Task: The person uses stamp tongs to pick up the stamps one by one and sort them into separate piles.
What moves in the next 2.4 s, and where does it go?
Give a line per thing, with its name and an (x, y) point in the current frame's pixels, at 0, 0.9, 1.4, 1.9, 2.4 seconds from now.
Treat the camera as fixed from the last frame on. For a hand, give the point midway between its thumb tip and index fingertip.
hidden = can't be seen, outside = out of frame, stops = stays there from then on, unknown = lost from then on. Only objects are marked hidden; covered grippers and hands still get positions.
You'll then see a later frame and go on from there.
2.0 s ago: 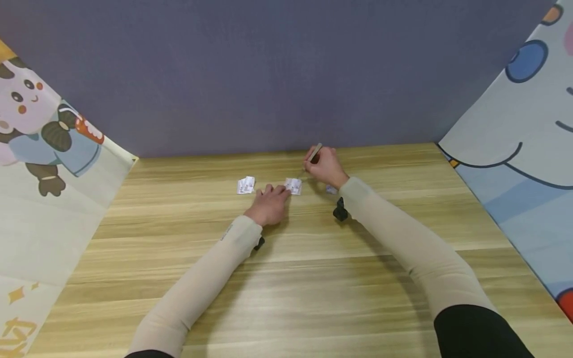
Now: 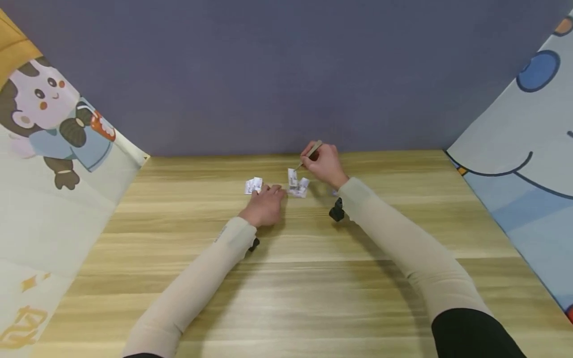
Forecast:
metal stamp tongs: (309, 154) (269, 165) (312, 159) (318, 166) (331, 159)
small white postage stamp: (292, 177) (255, 183) hidden hidden hidden
small white postage stamp: (303, 185) (303, 185) (303, 185) (304, 184) (313, 178)
left hand: (283, 201) (258, 199) (276, 193) (298, 202) (298, 202)
right hand: (304, 158) (267, 167) (308, 162) (316, 170) (328, 161)

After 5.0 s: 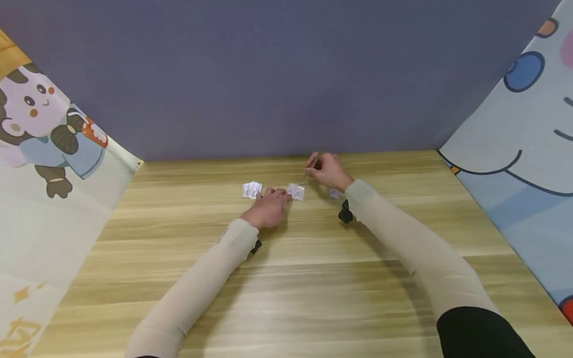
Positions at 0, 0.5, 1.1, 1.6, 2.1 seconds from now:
metal stamp tongs: (310, 166) (310, 173) (340, 161) (350, 169) (347, 165)
small pale postage stamp: (298, 192) (298, 192) (321, 186) (335, 190) (335, 190)
left hand: (289, 202) (296, 206) (307, 204) (327, 204) (324, 204)
right hand: (309, 170) (310, 174) (336, 165) (348, 172) (345, 168)

